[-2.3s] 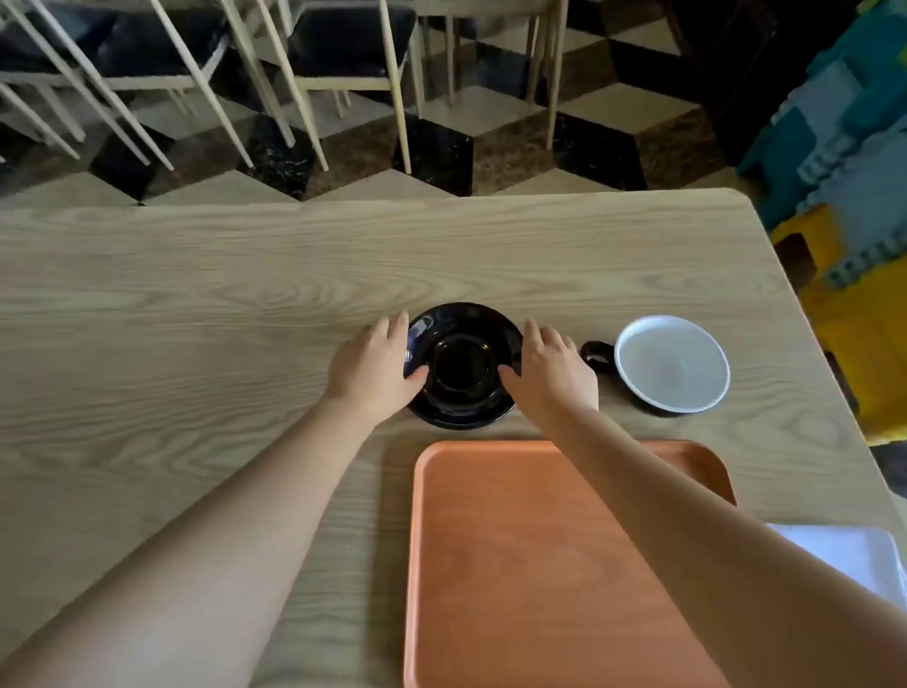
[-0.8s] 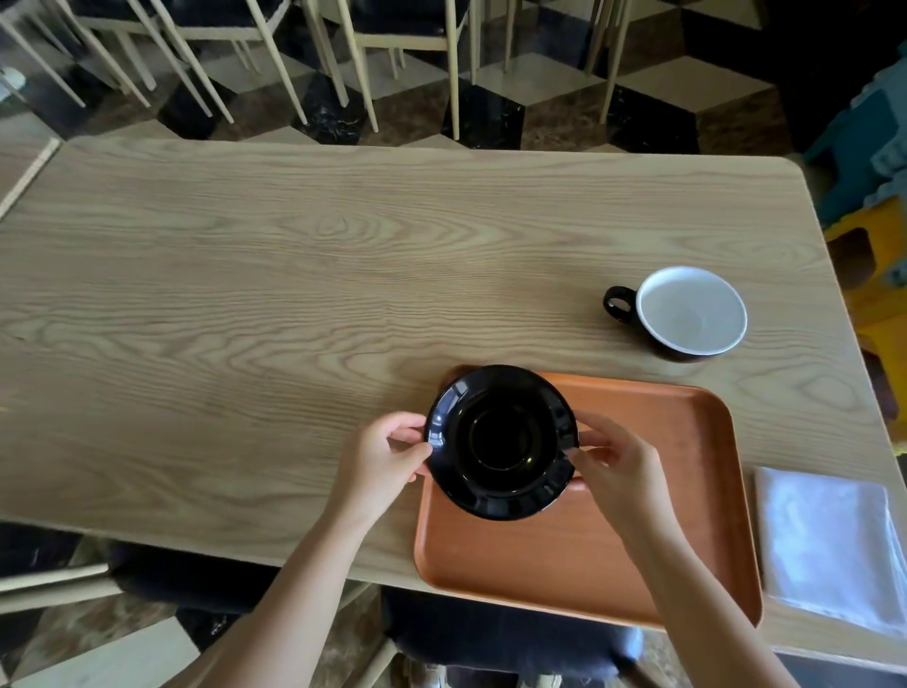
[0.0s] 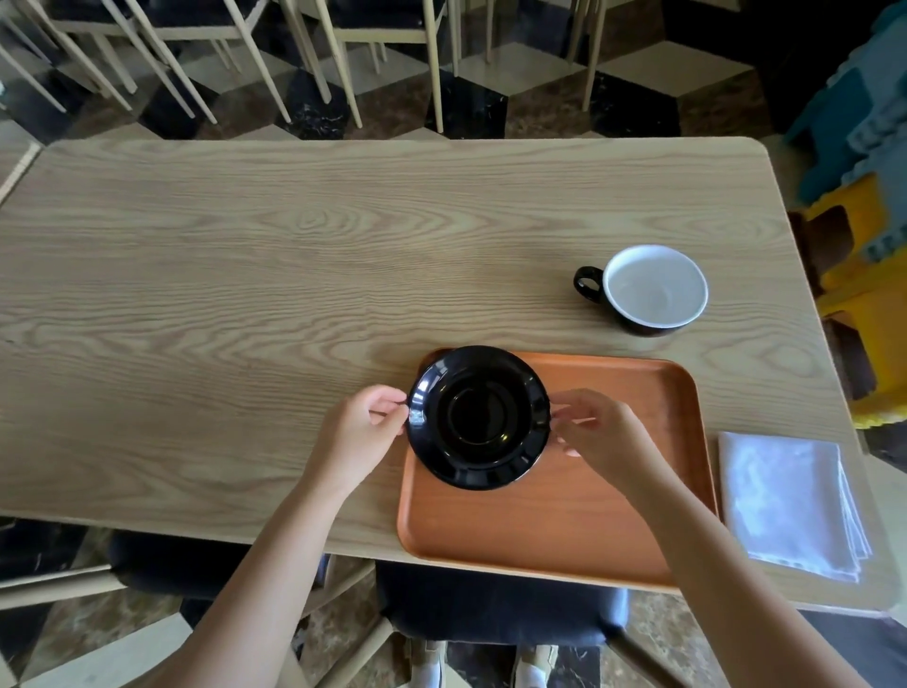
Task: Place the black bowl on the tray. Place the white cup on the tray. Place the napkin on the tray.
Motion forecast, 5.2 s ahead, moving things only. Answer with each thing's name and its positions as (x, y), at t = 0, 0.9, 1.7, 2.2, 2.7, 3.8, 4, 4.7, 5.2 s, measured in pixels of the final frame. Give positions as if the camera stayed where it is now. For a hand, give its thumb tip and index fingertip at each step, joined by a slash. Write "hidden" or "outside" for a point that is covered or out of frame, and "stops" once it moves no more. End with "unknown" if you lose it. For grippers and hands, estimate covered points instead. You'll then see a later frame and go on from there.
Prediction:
black cup with white inside: (653, 289) (649, 289) (666, 365) (661, 383) stops
folded white napkin: (789, 504) (789, 504) (789, 504) (789, 504) (789, 504) (803, 504) (786, 507) (649, 510) (647, 509)
left hand: (404, 410)/(412, 400) (603, 320)/(602, 277) (629, 409)/(608, 375) (622, 426)/(607, 391) (625, 423)/(608, 389) (778, 563)/(759, 504) (724, 531)/(735, 478) (612, 544)/(604, 478) (621, 552)/(617, 495)
right hand: (553, 423)/(539, 404) (665, 336)/(683, 295) (700, 432)/(707, 370) (690, 445)/(701, 390) (694, 448)/(700, 392) (838, 506)/(849, 476) (821, 509)/(829, 475) (691, 543)/(697, 479) (688, 551)/(672, 497)

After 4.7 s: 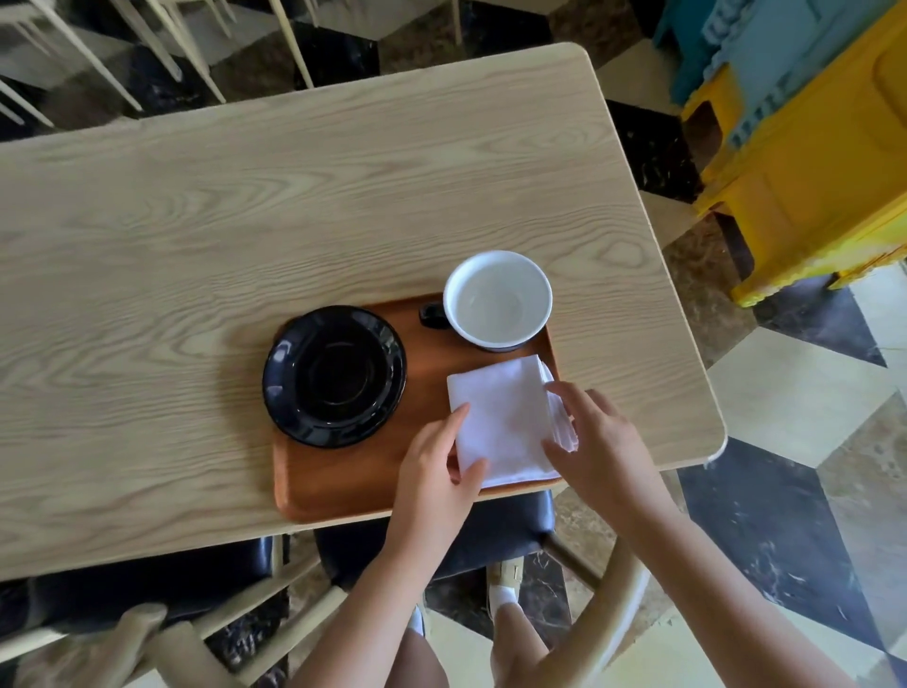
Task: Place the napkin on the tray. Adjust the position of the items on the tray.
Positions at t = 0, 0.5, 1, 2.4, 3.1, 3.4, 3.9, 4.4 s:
black saucer-like bowl: (335, 376) (335, 376) (335, 376) (319, 414) (329, 412) stops
black cup with white inside: (497, 301) (497, 301) (497, 301) (497, 301) (499, 302) (492, 305) (470, 325) (470, 325)
left hand: (481, 460)/(466, 403) (489, 465)/(485, 416) (415, 456)/(409, 403) (323, 499)/(320, 442) (459, 310)/(443, 296) (450, 310)/(442, 301) (423, 332)/(417, 333) (488, 446)/(496, 416)
right hand: (546, 441)/(545, 383) (543, 448)/(532, 404) (459, 425)/(454, 391) (396, 455)/(398, 427) (548, 303)/(541, 282) (547, 302)/(533, 283) (518, 325)/(507, 301) (534, 430)/(530, 377)

